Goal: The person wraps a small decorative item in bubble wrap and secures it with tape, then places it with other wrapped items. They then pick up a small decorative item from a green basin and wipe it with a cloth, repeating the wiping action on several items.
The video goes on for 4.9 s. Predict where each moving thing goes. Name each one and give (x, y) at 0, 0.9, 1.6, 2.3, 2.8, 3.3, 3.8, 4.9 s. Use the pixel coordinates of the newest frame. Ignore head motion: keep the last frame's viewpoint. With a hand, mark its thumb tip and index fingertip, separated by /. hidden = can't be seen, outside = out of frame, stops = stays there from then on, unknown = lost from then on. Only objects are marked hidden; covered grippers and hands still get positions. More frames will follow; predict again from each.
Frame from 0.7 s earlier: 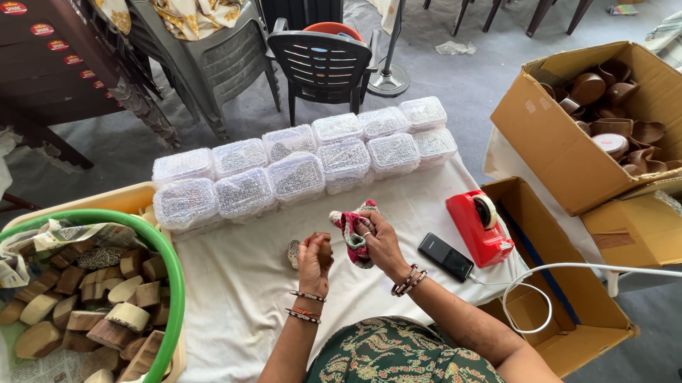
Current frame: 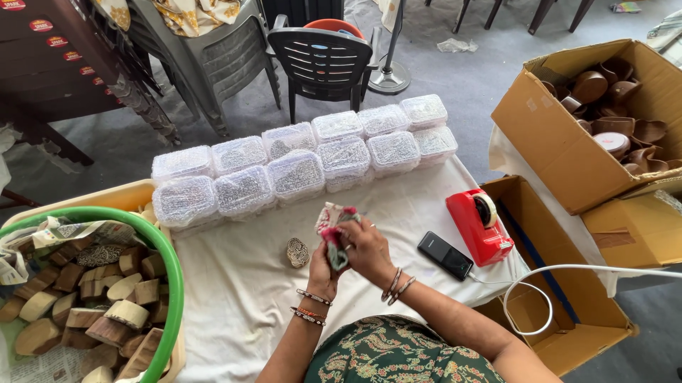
pink, white and green cloth: (336, 234) (352, 224) (343, 246) (356, 230) (340, 238) (337, 249) (342, 243) (351, 247)
right hand: (340, 240)/(341, 228) (356, 225)/(355, 220) (348, 246)/(346, 236) (359, 227)/(360, 219) (347, 236)/(346, 229) (342, 255)/(341, 246) (351, 248)/(349, 238) (358, 239)/(357, 234)

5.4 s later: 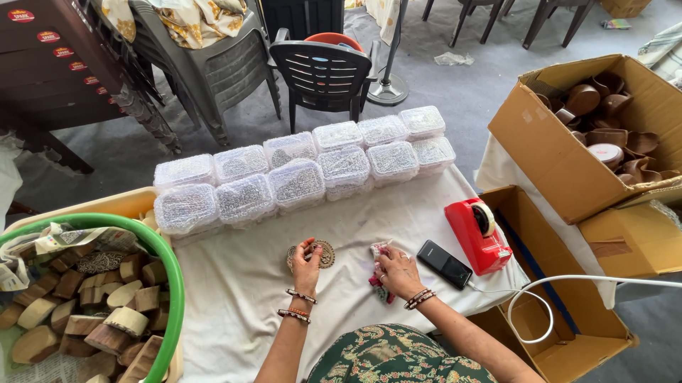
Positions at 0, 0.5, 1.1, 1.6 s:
pink, white and green cloth: (379, 268) (395, 263) stops
carved brown wooden printing block: (323, 254) (353, 262) (368, 266) (351, 260)
carved leaf-shaped wooden printing block: (292, 259) (292, 259) (300, 257) (326, 263)
left hand: (320, 247)/(315, 239) (344, 254)/(341, 251) (314, 262)/(293, 243) (323, 259)/(322, 246)
right hand: (377, 273)/(376, 258) (349, 278)/(352, 249) (368, 280)/(368, 257) (353, 270)/(356, 250)

